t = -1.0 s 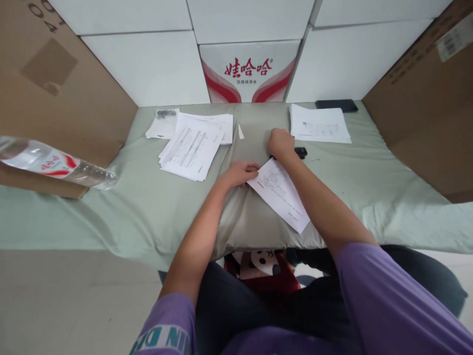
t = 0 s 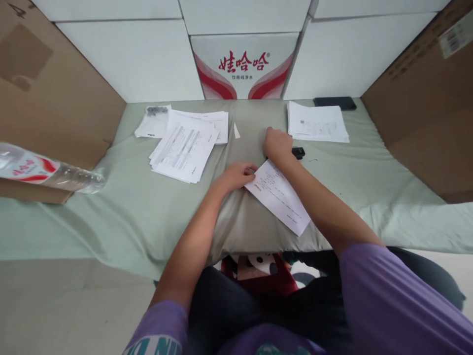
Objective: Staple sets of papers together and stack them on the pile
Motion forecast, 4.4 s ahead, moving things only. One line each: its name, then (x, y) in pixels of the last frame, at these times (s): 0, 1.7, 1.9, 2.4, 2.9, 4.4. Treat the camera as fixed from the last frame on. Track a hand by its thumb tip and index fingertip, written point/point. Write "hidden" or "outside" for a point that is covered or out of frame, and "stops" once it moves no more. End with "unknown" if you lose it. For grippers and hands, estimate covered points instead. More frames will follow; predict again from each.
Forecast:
white paper set with faint print: (279, 196) (248, 163) (226, 131) (228, 122) (283, 94) (329, 114)
left hand: (254, 177)/(259, 172) (220, 149)/(218, 151) (194, 137)/(192, 138) (194, 132)/(192, 137) (232, 145)/(228, 145) (240, 156)/(240, 153)
right hand: (268, 136)/(269, 136) (285, 109)/(280, 115) (270, 116)/(269, 122) (257, 137)/(253, 135) (304, 102)/(304, 110) (328, 132)/(334, 122)

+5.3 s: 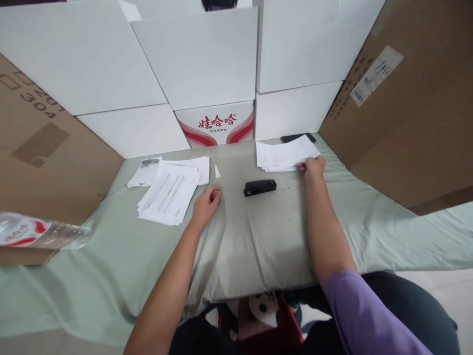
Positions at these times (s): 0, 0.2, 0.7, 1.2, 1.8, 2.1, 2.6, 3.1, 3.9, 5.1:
printed sheet with dark stripe: (169, 192) (169, 192) (169, 192) (169, 192) (169, 192) (169, 192) (166, 188) (215, 182) (228, 188) (228, 189)
left hand: (219, 195)/(221, 191) (220, 195)/(221, 191) (220, 195)/(222, 192) (220, 195)/(222, 192) (221, 195)/(223, 193) (208, 191)/(209, 187) (185, 189)/(185, 189) (215, 192)/(217, 192) (193, 193)/(186, 185) (180, 189)/(182, 188)
right hand: (305, 162)/(306, 154) (299, 160)/(303, 153) (297, 159)/(301, 152) (303, 155)/(316, 145) (258, 165)/(259, 166) (259, 161)/(258, 160) (237, 172)/(234, 169) (218, 200)/(215, 192) (247, 186)/(244, 176) (244, 186)/(242, 176)

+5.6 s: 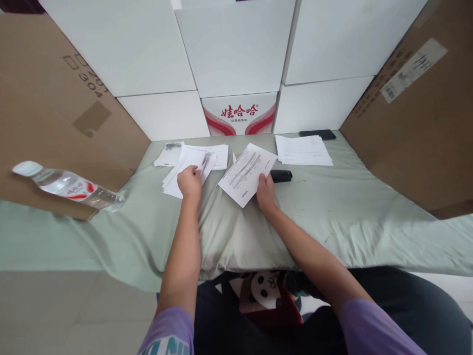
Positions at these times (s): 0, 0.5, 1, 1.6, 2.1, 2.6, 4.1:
printed sheet with dark stripe: (247, 174) (247, 175) (246, 175) (245, 174) (244, 175) (243, 199) hidden
mostly blank white sheet: (189, 163) (187, 162) (188, 162) (194, 166) (204, 153) (248, 163) (242, 176)
left hand: (198, 171)/(198, 168) (194, 170)/(194, 165) (195, 170)/(194, 166) (209, 173)/(206, 171) (210, 165)/(211, 165) (231, 170)/(224, 161) (227, 175)/(227, 172)
right hand: (263, 172)/(259, 165) (262, 172)/(258, 165) (262, 172)/(258, 165) (261, 172)/(258, 164) (258, 172)/(253, 166) (259, 171)/(254, 167) (259, 177)/(258, 177)

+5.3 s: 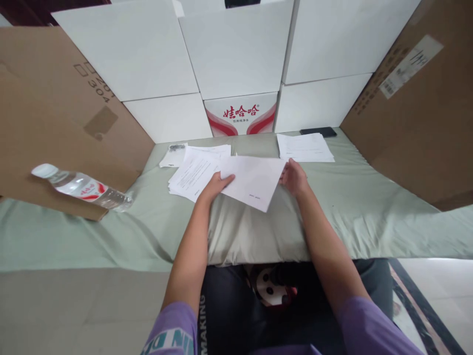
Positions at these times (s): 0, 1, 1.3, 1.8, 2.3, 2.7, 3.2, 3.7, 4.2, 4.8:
mostly blank white sheet: (253, 180) (275, 208) (277, 208) (276, 208) (273, 209) (274, 209) (275, 209) (277, 208) (274, 210) (274, 211)
black stapler: (283, 172) (283, 172) (283, 172) (274, 173) (279, 173) (279, 172) (273, 173) (274, 172) (282, 171) (282, 171)
left hand: (236, 176)/(236, 175) (252, 192)/(251, 194) (254, 192)/(253, 192) (254, 190)/(254, 189) stops
right hand: (282, 160)/(270, 171) (278, 190)/(282, 193) (283, 185)/(289, 187) (269, 155)/(268, 156) (270, 161)/(269, 161) (267, 161)/(267, 162) (262, 164)/(264, 167) (261, 164)/(261, 168) (257, 153)/(259, 157) (255, 157)/(259, 158)

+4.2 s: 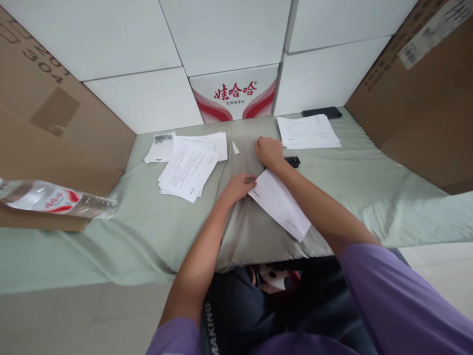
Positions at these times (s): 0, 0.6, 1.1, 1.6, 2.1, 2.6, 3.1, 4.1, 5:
mostly blank white sheet: (279, 204) (280, 204) (280, 204) (276, 203) (237, 182) (228, 144) (236, 143) (322, 122) (314, 127)
left hand: (255, 184)/(258, 181) (256, 184)/(258, 181) (256, 184)/(258, 181) (255, 183)/(256, 185) (210, 170)/(206, 173) (201, 155)/(198, 157) (208, 155)/(205, 157) (215, 171)/(206, 162) (215, 171)/(207, 163)
right hand: (257, 141)/(260, 146) (255, 146)/(259, 146) (257, 143)/(259, 150) (267, 133)/(262, 141) (259, 128)/(259, 140) (253, 153)/(252, 151) (267, 155)/(261, 149) (339, 135)/(341, 130) (337, 131)/(341, 127)

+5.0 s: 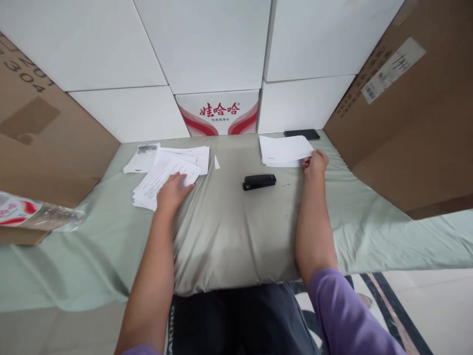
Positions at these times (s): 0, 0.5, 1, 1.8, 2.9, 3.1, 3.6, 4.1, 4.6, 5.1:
printed sheet with QR code: (161, 181) (161, 181) (161, 181) (150, 180) (203, 202) (207, 203) (224, 182) (224, 185) (224, 184) (207, 200)
white printed form sheet: hidden hidden hidden hidden (156, 185) (156, 185) (160, 177) (162, 169) (189, 168) hidden
left hand: (193, 184)/(187, 175) (193, 184)/(187, 176) (191, 182)/(187, 177) (177, 177)/(176, 173) (196, 172)/(197, 169) (193, 175)/(192, 172) (186, 180)/(185, 180) (167, 174)/(169, 175) (171, 166)/(167, 160) (203, 174)/(203, 173)
right hand: (313, 153)/(317, 149) (311, 156)/(316, 150) (325, 148)/(338, 139) (226, 192)/(223, 185) (232, 183)/(230, 182) (234, 182)/(231, 180) (249, 173)/(247, 170) (248, 174)/(246, 171) (252, 169)/(247, 164) (237, 177)/(240, 164)

